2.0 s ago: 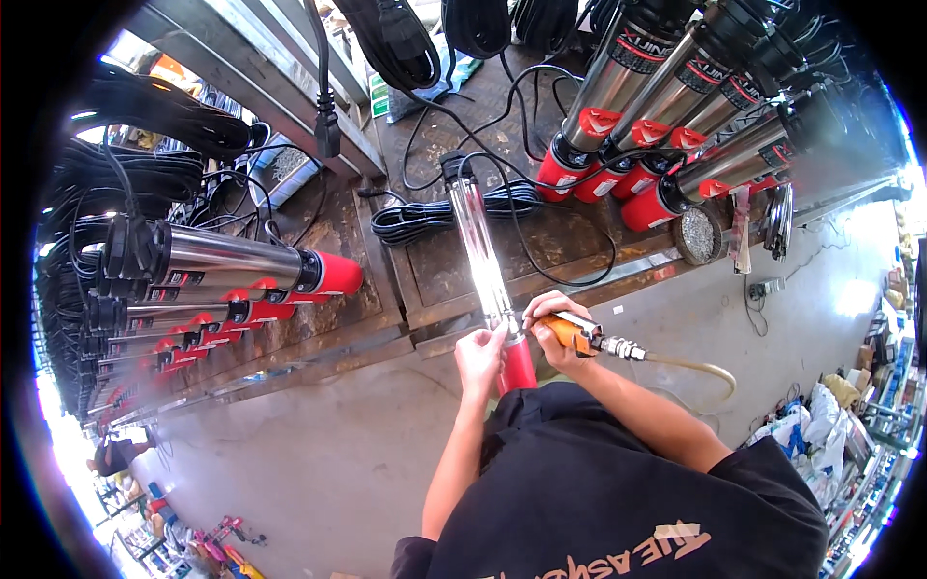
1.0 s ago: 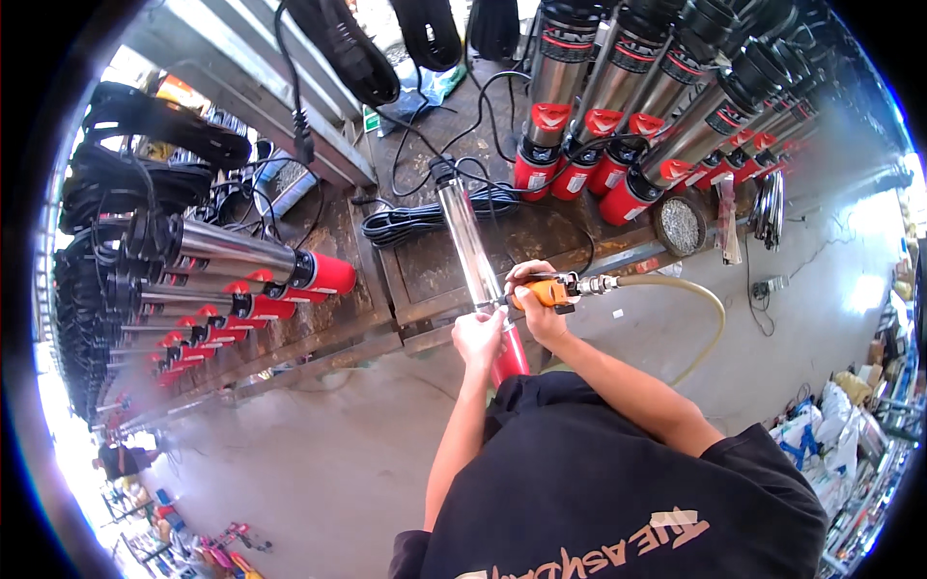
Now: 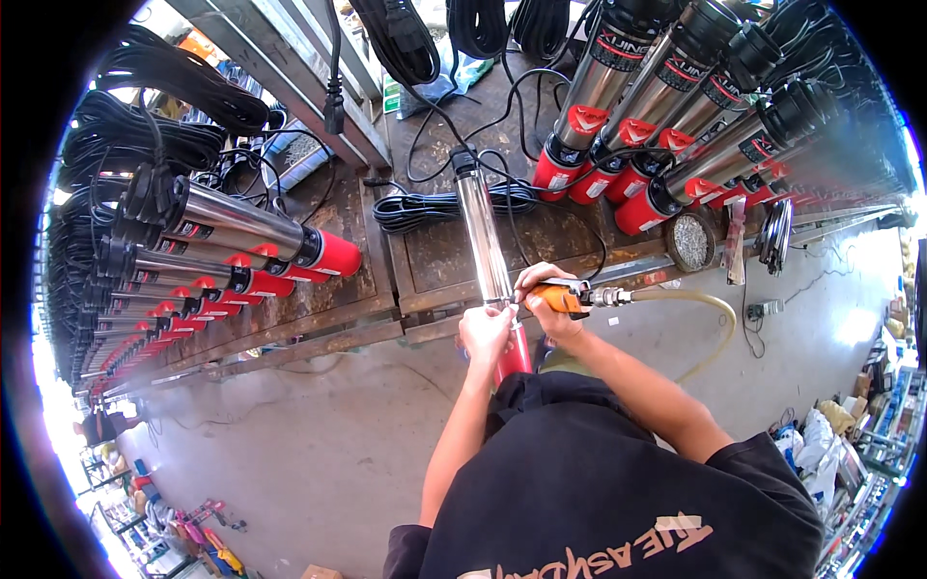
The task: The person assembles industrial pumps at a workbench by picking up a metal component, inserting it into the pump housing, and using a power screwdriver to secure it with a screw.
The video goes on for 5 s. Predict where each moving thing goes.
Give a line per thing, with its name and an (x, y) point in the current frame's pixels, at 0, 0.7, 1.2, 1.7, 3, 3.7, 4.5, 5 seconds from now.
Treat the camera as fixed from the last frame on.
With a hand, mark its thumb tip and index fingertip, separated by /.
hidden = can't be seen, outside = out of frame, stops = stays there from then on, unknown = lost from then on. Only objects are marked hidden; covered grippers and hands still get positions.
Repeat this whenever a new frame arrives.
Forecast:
steel pump with red base: (488, 263) (491, 266) (491, 271) (470, 266) (424, 254) (422, 259) (418, 257) (413, 257)
orange power screwdriver: (561, 298) (553, 296) (632, 281) (642, 261) stops
coiled black power cable: (446, 206) (446, 206) (446, 206) (446, 206) (536, 224) (452, 261) (398, 270) (393, 255)
left hand: (512, 306)/(508, 326) (510, 308)/(505, 325) (491, 299)/(491, 322) (496, 306)/(448, 289) (459, 276)/(419, 268) (426, 263)/(435, 270) (412, 316)/(386, 297) (410, 309)/(393, 282)
right hand: (528, 298)/(528, 288) (515, 295)/(514, 288) (626, 264)/(607, 260) (622, 234)/(598, 237) (551, 223)/(541, 244) (523, 298)/(449, 301) (432, 323)/(470, 281) (420, 328)/(454, 281)

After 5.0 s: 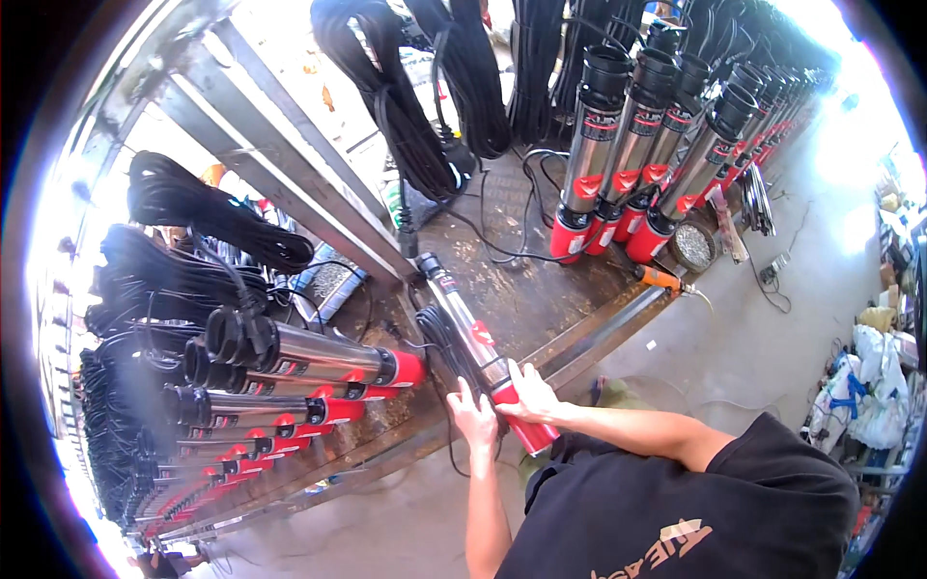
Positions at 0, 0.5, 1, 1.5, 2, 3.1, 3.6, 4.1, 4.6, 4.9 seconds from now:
steel pump with red base: (479, 349) (490, 333) stops
orange power screwdriver: (659, 278) (659, 278) (654, 282) (703, 265) (702, 247) stops
coiled black power cable: (452, 355) (471, 364) stops
steel pump with red base: (695, 172) (695, 172) (691, 173) (658, 242) (623, 322) (584, 418) (579, 410) (591, 384) (613, 407) (618, 417)
coiled black power cable: (388, 98) (388, 98) (388, 98) (388, 98) (388, 98) (519, 241) (543, 272) (543, 272) (537, 277) (547, 292)
left hand: (484, 397)/(460, 378) (484, 393)/(460, 390) (746, 109)/(722, 83) (701, 216)/(694, 193) (731, 310)/(706, 283) (670, 527)/(668, 500) (667, 507)/(656, 482) (681, 447)/(671, 413) (713, 503)/(717, 471) (525, 321)/(540, 321)
right hand: (499, 410)/(514, 359) (597, 327)/(600, 305) (644, 292)/(642, 272) (701, 281)/(699, 261) (627, 260)/(623, 239) (553, 267)/(520, 265) (610, 338)/(606, 356) (613, 287)/(600, 278) (543, 304)/(539, 270) (537, 290)/(543, 300)

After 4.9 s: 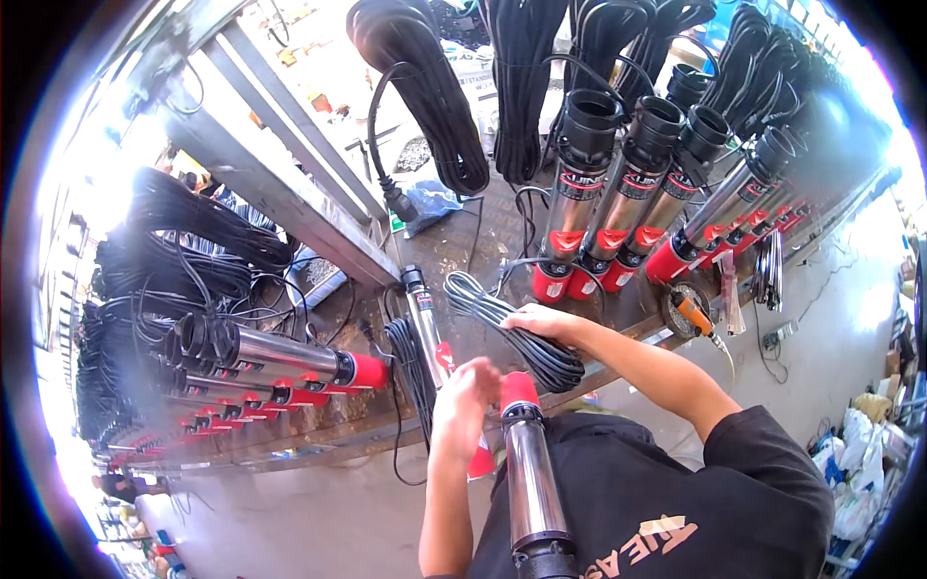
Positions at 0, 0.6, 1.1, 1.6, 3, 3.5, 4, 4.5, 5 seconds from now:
coiled black power cable: (513, 331) (499, 326) (486, 338) (456, 343) (428, 310) (430, 311) (436, 314) stops
left hand: (465, 368)/(484, 368) (477, 307)/(452, 316) (506, 352)/(529, 337) (498, 353)/(505, 349) (521, 351)/(506, 334) (529, 354)/(514, 339) (533, 362)/(508, 331) (534, 364)/(504, 331) (521, 357)/(532, 318)
right hand: (504, 328)/(511, 336) (528, 393)/(521, 364) (522, 397)/(522, 355) (525, 384)/(525, 362) (536, 356)/(535, 358) (542, 360)/(537, 360) (549, 368)/(547, 365) (556, 380)/(554, 363) (558, 373)/(563, 303)

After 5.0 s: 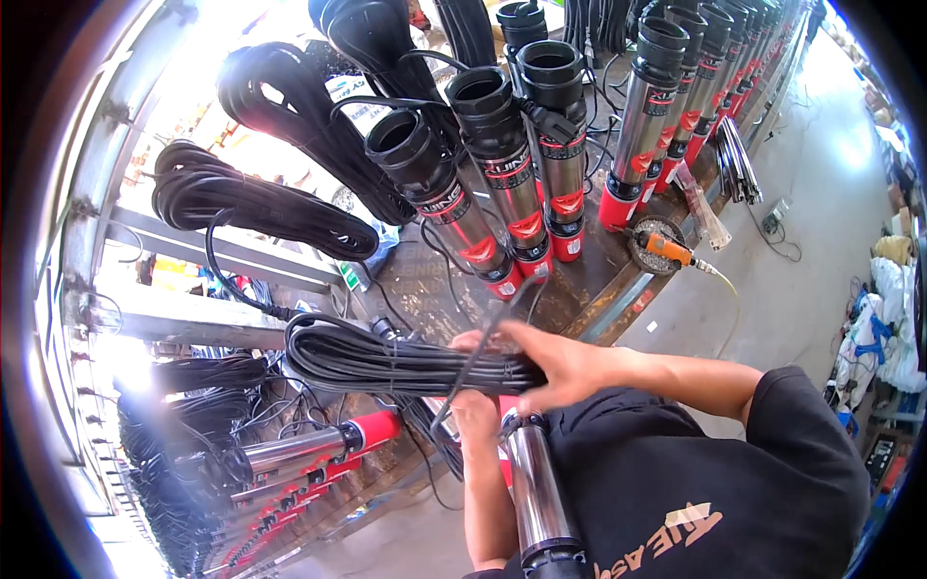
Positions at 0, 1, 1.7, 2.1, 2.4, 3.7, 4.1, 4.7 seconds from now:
steel pump with red base: (535, 483) (510, 488) (487, 490) (555, 464) (603, 422) (587, 450) stops
coiled black power cable: (413, 362) (513, 324) stops
thin metal strip: hidden hidden hidden hidden hidden (579, 351) (542, 367) (550, 391)
left hand: (462, 397)/(474, 343) outside outside outside/(625, 567) (668, 573)/(671, 547) (519, 384)/(523, 389) (533, 392)/(523, 358) (542, 434)/(541, 410)
right hand: (519, 387)/(499, 316) (497, 415)/(493, 425) (502, 370)/(492, 396) (534, 372)/(518, 406) (568, 371)/(567, 400) (576, 357)/(572, 342) (541, 378)/(533, 368) (580, 381)/(560, 381)

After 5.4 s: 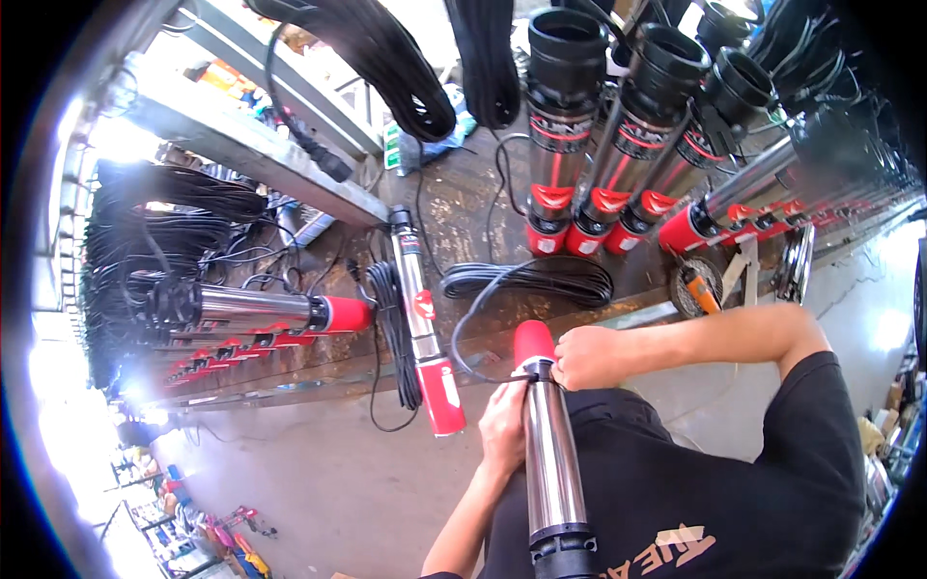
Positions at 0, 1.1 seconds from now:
steel pump with red base: (550, 449) (482, 280)
thin metal strip: (533, 368) (505, 320)
left hand: (534, 408)/(523, 379) (487, 312)/(502, 317)
right hand: (576, 380)/(568, 370) (498, 326)/(498, 309)

